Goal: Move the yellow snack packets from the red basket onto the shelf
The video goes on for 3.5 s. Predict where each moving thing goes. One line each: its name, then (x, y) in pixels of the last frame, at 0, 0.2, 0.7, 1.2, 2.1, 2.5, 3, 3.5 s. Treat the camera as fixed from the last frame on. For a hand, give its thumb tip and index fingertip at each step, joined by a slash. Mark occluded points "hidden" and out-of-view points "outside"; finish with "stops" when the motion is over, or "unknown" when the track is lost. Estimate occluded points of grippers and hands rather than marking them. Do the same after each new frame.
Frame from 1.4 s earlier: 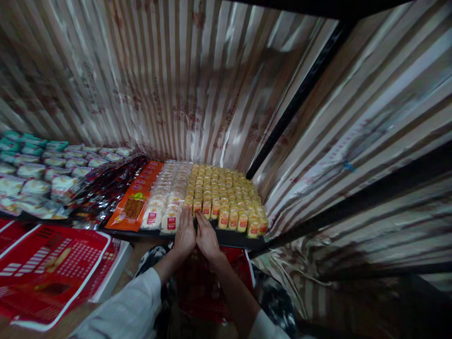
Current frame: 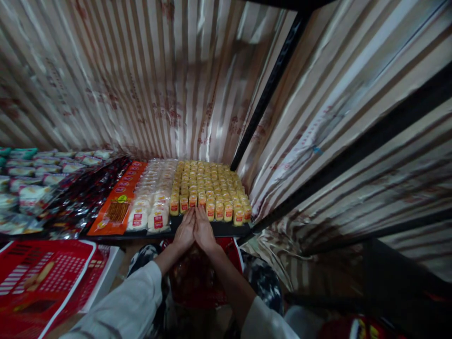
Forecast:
left hand: (195, 225)/(198, 211) (201, 230)/(205, 218) (207, 230)/(211, 218) (208, 226)/(215, 214) (216, 229)/(222, 218) (215, 231)/(223, 221) (226, 232)/(233, 223) (229, 232)/(239, 223)
right hand: (197, 222)/(194, 207) (205, 230)/(203, 214) (211, 230)/(206, 214) (217, 227)/(214, 211) (223, 227)/(221, 212) (232, 234)/(231, 217) (236, 235)/(232, 218) (240, 230)/(243, 215)

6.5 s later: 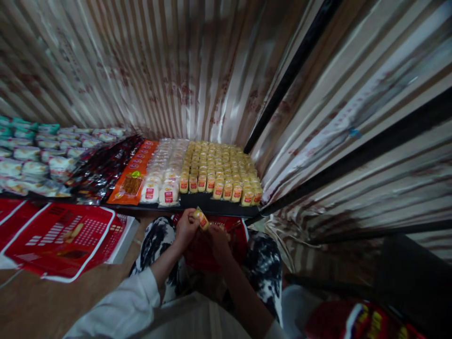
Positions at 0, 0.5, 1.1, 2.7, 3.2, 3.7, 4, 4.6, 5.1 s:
yellow snack packet with red label: (201, 219) (203, 189) (209, 188) stops
yellow snack packet with red label: hidden hidden hidden hidden hidden (200, 235) (199, 230) (196, 223) (196, 222)
left hand: (197, 217)/(197, 210) (201, 189)/(205, 181) (208, 188)/(206, 179) (199, 241)/(199, 240) unknown
right hand: (205, 225)/(203, 227) (209, 207)/(208, 199) (211, 204)/(209, 193) unknown

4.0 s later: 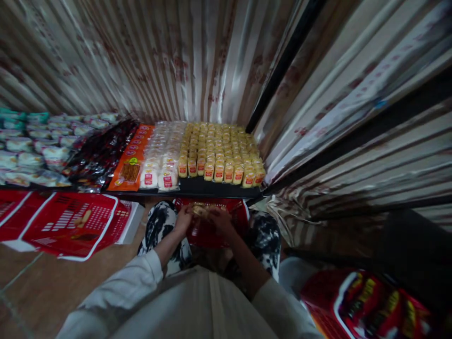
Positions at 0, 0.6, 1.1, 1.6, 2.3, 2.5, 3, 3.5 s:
yellow snack packet with red label: (201, 212) (197, 206) (196, 204) (197, 191) (198, 177) (198, 175) (198, 173) (200, 171)
left hand: (193, 212)/(194, 207) (190, 213)/(191, 199) (187, 209)/(188, 201) (193, 195)/(193, 199) (197, 184)/(195, 178) (195, 181)/(196, 180) (198, 180)/(195, 178) (198, 174)/(196, 173)
right hand: (207, 213)/(207, 212) (206, 204)/(202, 202) (204, 197)/(201, 199) (206, 192)/(206, 189) (202, 181)/(201, 175) (205, 181)/(202, 174) (207, 183)/(201, 174) (211, 183)/(206, 172)

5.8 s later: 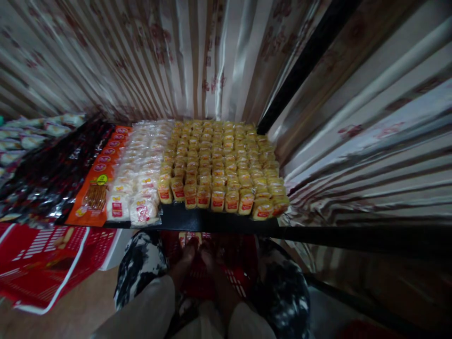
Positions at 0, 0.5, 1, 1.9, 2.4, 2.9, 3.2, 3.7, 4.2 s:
yellow snack packet with red label: hidden hidden (184, 259) (172, 200) (175, 199) (176, 196) (176, 194) (173, 202) (173, 202)

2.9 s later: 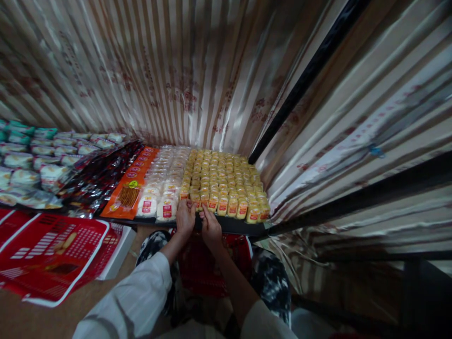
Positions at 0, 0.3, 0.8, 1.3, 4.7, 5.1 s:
left hand: (193, 204)/(192, 204) (194, 204)/(193, 207) (186, 219)/(189, 217) (188, 300)/(190, 297) (194, 242)/(193, 241) (196, 244)/(195, 235)
right hand: (206, 220)/(201, 204) (205, 220)/(201, 204) (209, 225)/(203, 217) (198, 291)/(197, 295) (202, 253)/(203, 249) (199, 252)/(199, 245)

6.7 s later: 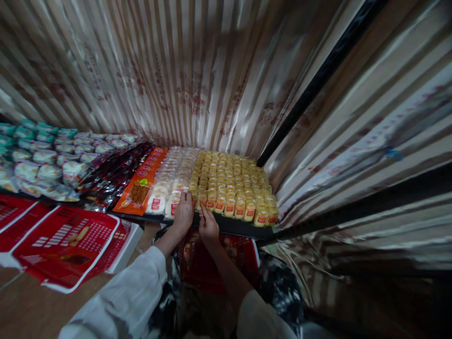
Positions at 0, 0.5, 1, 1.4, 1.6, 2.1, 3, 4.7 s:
left hand: (190, 202)/(191, 195) (193, 207)/(193, 195) (201, 217)/(204, 208) (203, 220)/(205, 208) (204, 221)/(205, 208) (204, 219)/(206, 206) (204, 218)/(206, 205) (196, 266)/(194, 262)
right hand: (203, 219)/(200, 202) (202, 220)/(199, 202) (211, 193)/(206, 186) (201, 181)/(200, 183) (203, 180)/(202, 183) (204, 180)/(202, 182) (207, 176)/(206, 177) unknown

